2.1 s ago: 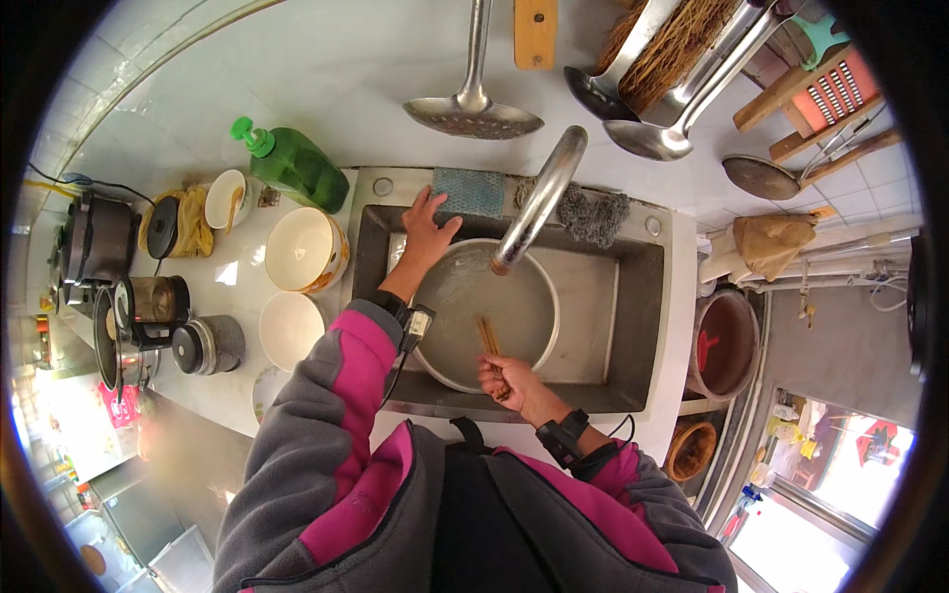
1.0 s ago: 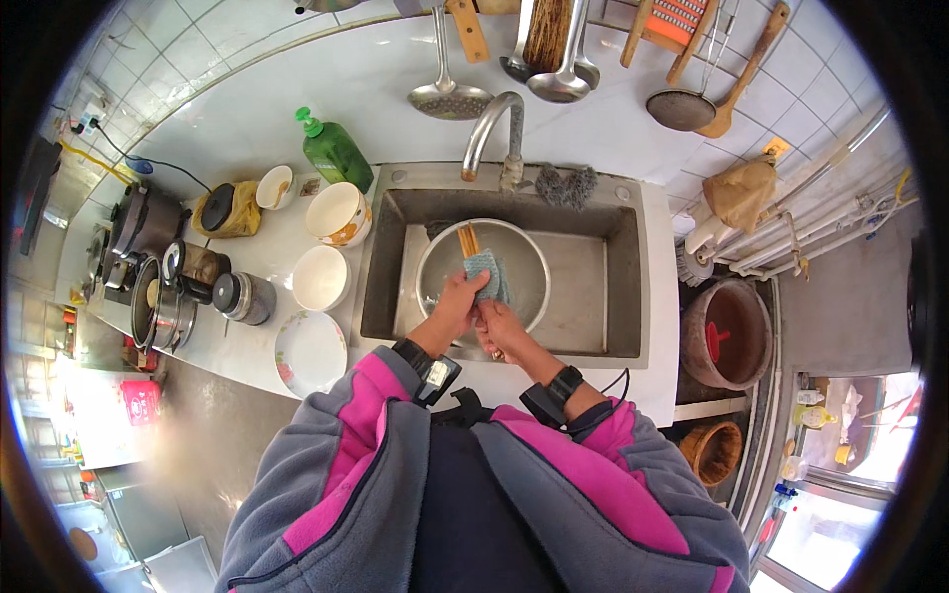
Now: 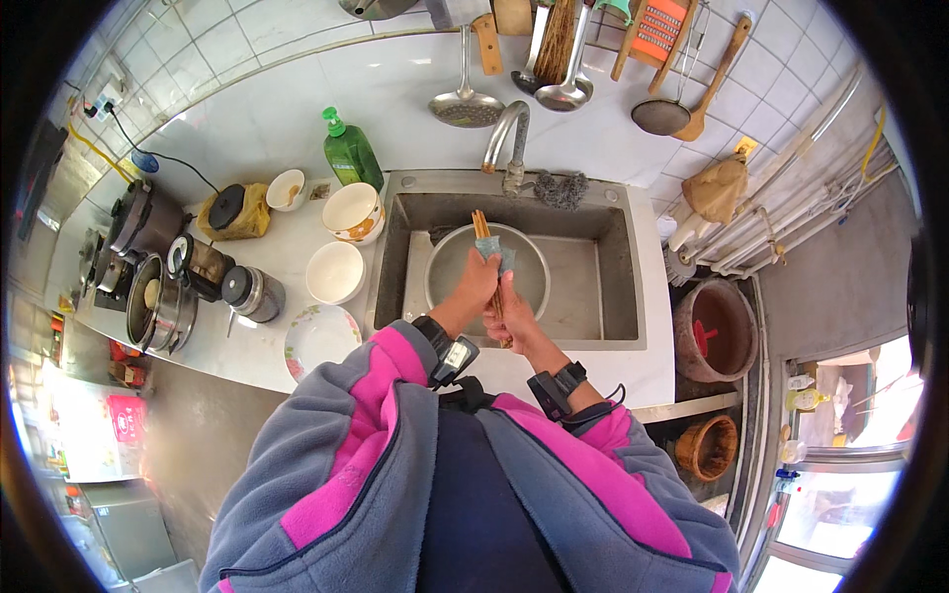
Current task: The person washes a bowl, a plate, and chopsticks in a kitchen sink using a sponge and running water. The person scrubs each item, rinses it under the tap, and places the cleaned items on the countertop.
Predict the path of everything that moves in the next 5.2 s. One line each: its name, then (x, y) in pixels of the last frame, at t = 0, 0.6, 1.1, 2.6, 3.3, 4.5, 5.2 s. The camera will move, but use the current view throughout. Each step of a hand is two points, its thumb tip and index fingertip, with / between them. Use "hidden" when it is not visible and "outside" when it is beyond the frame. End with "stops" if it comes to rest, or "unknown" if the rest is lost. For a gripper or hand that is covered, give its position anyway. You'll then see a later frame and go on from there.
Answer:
bundle of wooden chopsticks: (491, 273) (469, 284) (479, 256) (471, 272) (474, 260) (468, 273) (473, 266)
blue dish sponge cloth: (492, 254) (448, 217) (484, 247) (453, 222) (476, 240) (450, 219) (459, 233)
left hand: (492, 252)/(488, 255) (435, 203)/(461, 224) (467, 236)/(479, 251) (440, 204)/(462, 221) (465, 229)/(460, 235) (441, 206)/(447, 217) (451, 219)/(471, 242)
right hand: (506, 273)/(491, 305) (474, 298)/(461, 301) (484, 288)/(485, 288) (491, 297)/(478, 315) (480, 297)/(481, 310) (488, 303)/(474, 305) (524, 267)/(490, 304)

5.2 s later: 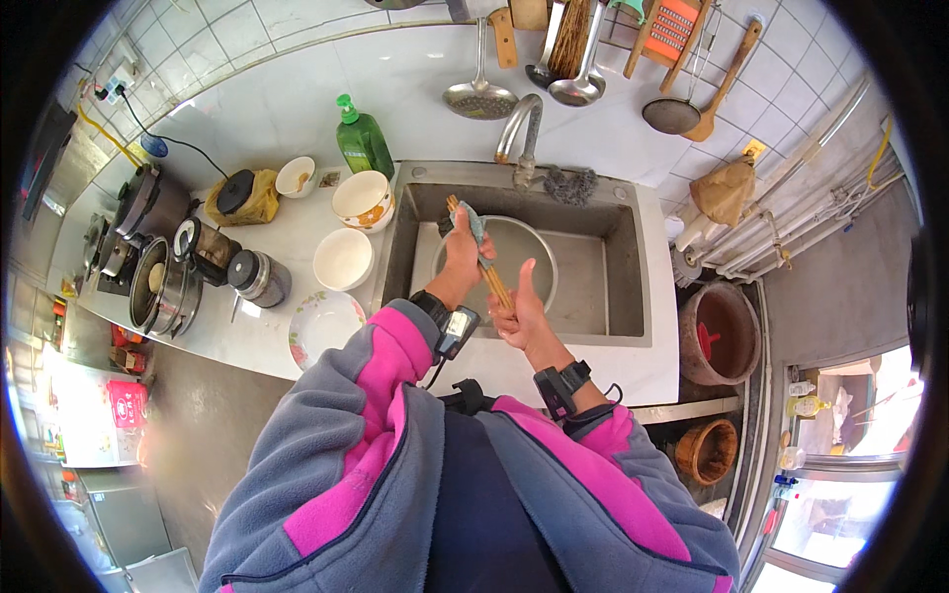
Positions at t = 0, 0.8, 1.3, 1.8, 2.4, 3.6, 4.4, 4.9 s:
bundle of wooden chopsticks: (482, 256) (495, 306) (514, 284) (550, 255) (500, 261) (471, 256) (478, 258) (472, 276)
blue dish sponge cloth: (469, 224) (514, 291) (496, 301) (470, 264) (467, 252) (457, 223) (482, 255) (461, 232)
left hand: (461, 209)/(481, 233) (527, 270)/(511, 294) (518, 288)/(502, 302) (445, 243)/(478, 240) (445, 243)/(476, 232) (449, 213)/(457, 214) (488, 247)/(471, 250) (445, 212)/(466, 229)
right hand: (533, 259)/(498, 294) (525, 264)/(519, 244) (534, 260)/(543, 261) (546, 286)/(552, 295) (493, 290)/(496, 309) (550, 282)/(511, 288) (483, 301)/(492, 295) (488, 292)/(474, 312)

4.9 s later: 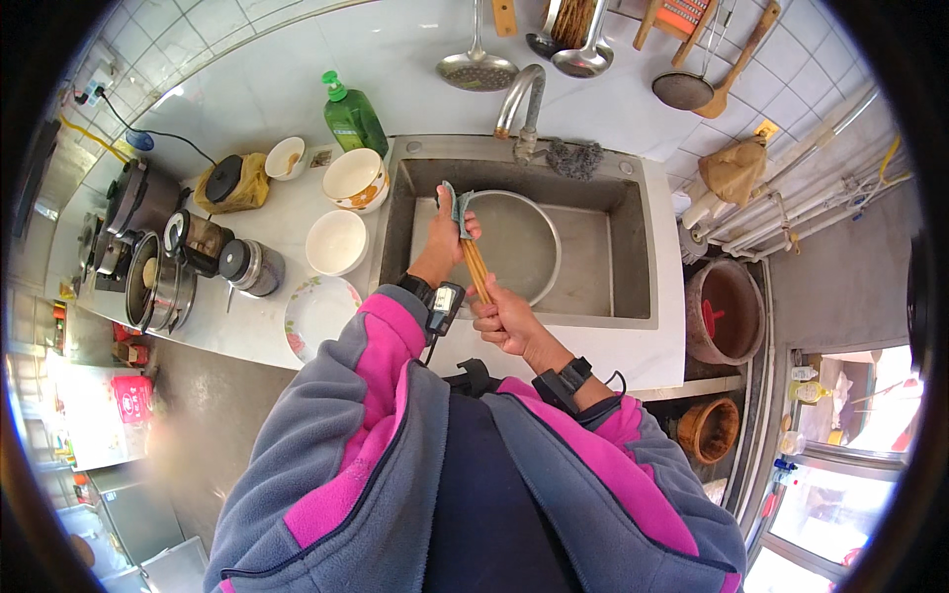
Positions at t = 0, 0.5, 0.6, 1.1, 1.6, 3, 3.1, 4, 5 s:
bundle of wooden chopsticks: (472, 256) (482, 239) (480, 246) (484, 249) (481, 242) (473, 255) (475, 255) (466, 236) (467, 245)
blue dish sponge cloth: (460, 209) (493, 242) (485, 228) (485, 222) (490, 225) (465, 219) (459, 207) (481, 237) (477, 234)
left hand: (443, 189)/(465, 206) (484, 226)/(486, 236) (475, 213)/(479, 225) (474, 205)/(485, 216) (475, 210)/(482, 223) (457, 202)/(469, 212) (448, 189)/(462, 202) (470, 218)/(466, 231) (458, 220)/(467, 235)
right hand: (489, 274)/(474, 295) (500, 256)/(489, 281) (496, 265)/(488, 290) (499, 270)/(493, 288) (502, 265)/(491, 286) (496, 272)/(486, 299) (496, 274)/(489, 303) (487, 269)/(488, 265) (482, 273)/(479, 278)

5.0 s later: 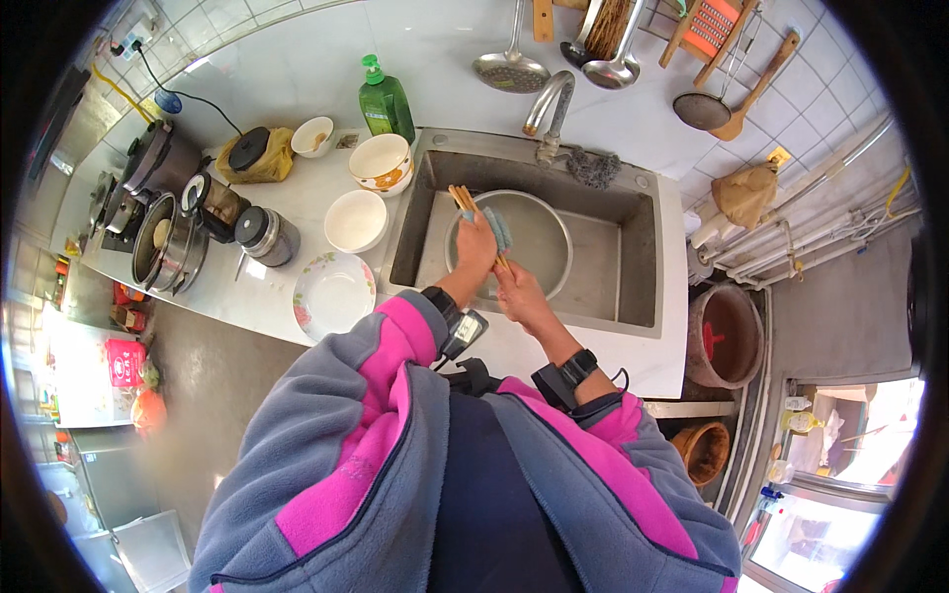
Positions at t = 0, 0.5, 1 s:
blue dish sponge cloth: (494, 228) (468, 202) (500, 227)
left hand: (477, 213)/(484, 229) (450, 188)/(466, 197) (491, 210)/(501, 226)
right hand: (496, 264)/(492, 270) (502, 285)/(488, 295) (514, 265)/(501, 284)

